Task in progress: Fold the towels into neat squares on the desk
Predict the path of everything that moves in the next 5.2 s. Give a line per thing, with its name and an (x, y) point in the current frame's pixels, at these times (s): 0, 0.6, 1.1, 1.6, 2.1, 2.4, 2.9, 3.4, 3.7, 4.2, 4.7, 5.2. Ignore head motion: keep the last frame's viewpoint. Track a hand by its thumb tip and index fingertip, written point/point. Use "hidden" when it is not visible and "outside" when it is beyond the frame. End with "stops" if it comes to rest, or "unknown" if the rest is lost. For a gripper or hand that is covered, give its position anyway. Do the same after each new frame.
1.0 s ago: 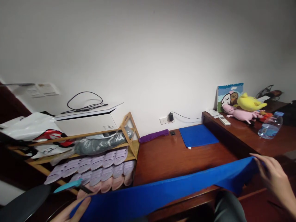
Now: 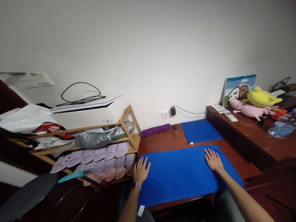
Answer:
left hand: (149, 163)/(146, 157) (148, 161)/(146, 155) (146, 162)/(144, 156) (148, 161)/(144, 155) (151, 160)/(149, 154) (150, 160)/(148, 154) (150, 160)/(148, 153) (155, 160)/(154, 154) (151, 161)/(152, 154) (151, 160)/(152, 154) (171, 160)/(173, 156) (177, 159)/(177, 154)
right hand: (205, 155)/(205, 149) (187, 153)/(185, 146) (191, 152)/(191, 146) (210, 149)/(211, 145) (163, 159)/(162, 152) (194, 152)/(195, 146) (209, 149)/(211, 144) (161, 161)/(158, 154) (179, 156)/(178, 149) (210, 151)/(213, 145) (165, 167)/(167, 162) (161, 183)/(161, 181)

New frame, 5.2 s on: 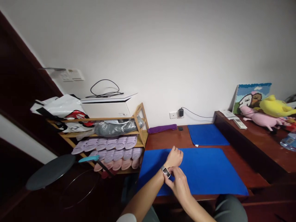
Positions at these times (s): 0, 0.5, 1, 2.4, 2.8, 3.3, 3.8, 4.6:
left hand: (182, 157)/(182, 152) (188, 154)/(187, 149) (154, 157)/(154, 152) (151, 152)/(150, 147) (151, 154)/(149, 149) (151, 154)/(149, 149) (164, 153)/(163, 148) (155, 164)/(156, 158)
right hand: (166, 173)/(167, 172) (170, 174)/(170, 168) (205, 158)/(205, 152) (205, 150)/(206, 144) (174, 155)/(174, 149) (217, 153)/(217, 148) (221, 147)/(220, 146) (224, 146)/(222, 145)

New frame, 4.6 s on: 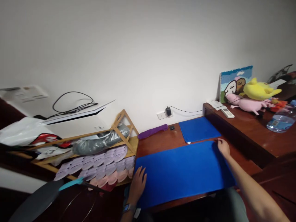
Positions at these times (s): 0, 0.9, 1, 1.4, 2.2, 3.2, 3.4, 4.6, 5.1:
blue towel: (181, 172) (181, 171) (181, 171) (181, 171) (181, 171) (178, 170) (178, 169) (152, 186) (155, 182)
left hand: (147, 174)/(148, 167) (143, 186)/(142, 175) (143, 185)/(142, 175) (142, 178)/(142, 170) (148, 164)/(147, 157) unknown
right hand: (216, 140)/(214, 139) (204, 170)/(203, 160) (214, 168)/(213, 158) (209, 157)/(209, 152) (210, 149)/(211, 142) (213, 140)/(212, 140) (213, 139)/(212, 140) (140, 158)/(139, 158) (139, 162)/(138, 162)

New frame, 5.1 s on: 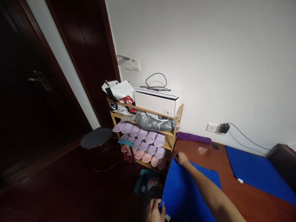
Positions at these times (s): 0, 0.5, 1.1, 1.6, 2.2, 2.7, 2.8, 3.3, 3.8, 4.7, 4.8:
blue towel: (189, 191) (201, 199) outside outside outside (217, 202) (212, 198) (212, 193) (216, 197) stops
right hand: (176, 157)/(174, 157) (196, 161)/(193, 158) outside outside outside (234, 176)/(228, 171) (229, 193)/(223, 187) (233, 194)/(228, 185) (228, 210)/(228, 196) (224, 180)/(224, 172) (225, 180)/(225, 172)

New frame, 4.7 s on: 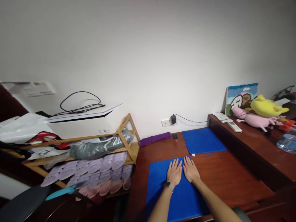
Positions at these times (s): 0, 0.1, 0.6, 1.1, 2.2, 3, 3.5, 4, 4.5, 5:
left hand: (180, 167)/(181, 160) (172, 167)/(172, 160) (157, 168)/(156, 160) (175, 170)/(173, 162) (166, 186)/(164, 174) (170, 198)/(165, 184) (169, 183)/(167, 173) (165, 178)/(162, 169) (177, 168)/(177, 159) (160, 166)/(157, 160)
right hand: (183, 165)/(184, 158) (183, 165)/(184, 157) (182, 165)/(184, 158) (182, 165)/(184, 157) (184, 182)/(184, 171) (182, 192)/(182, 179) (189, 177)/(190, 167) (182, 166)/(184, 159) stops

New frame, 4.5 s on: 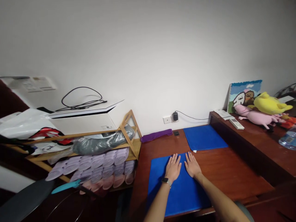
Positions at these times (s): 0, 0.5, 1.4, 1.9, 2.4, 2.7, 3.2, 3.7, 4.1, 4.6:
left hand: (179, 164)/(179, 156) (161, 163)/(159, 157) (163, 162)/(161, 155) (170, 163)/(169, 156) (160, 165)/(159, 156) (176, 171)/(174, 162) (160, 180)/(158, 170) (171, 187)/(169, 174) (159, 189)/(155, 178) (174, 187)/(170, 175)
right hand: (185, 162)/(186, 154) (184, 162)/(186, 154) (184, 161)/(186, 153) (184, 162)/(186, 154) (184, 162)/(186, 154) (184, 162)/(186, 154) (184, 164)/(185, 155) (184, 186)/(184, 173) (189, 184)/(191, 171) (189, 184)/(191, 172)

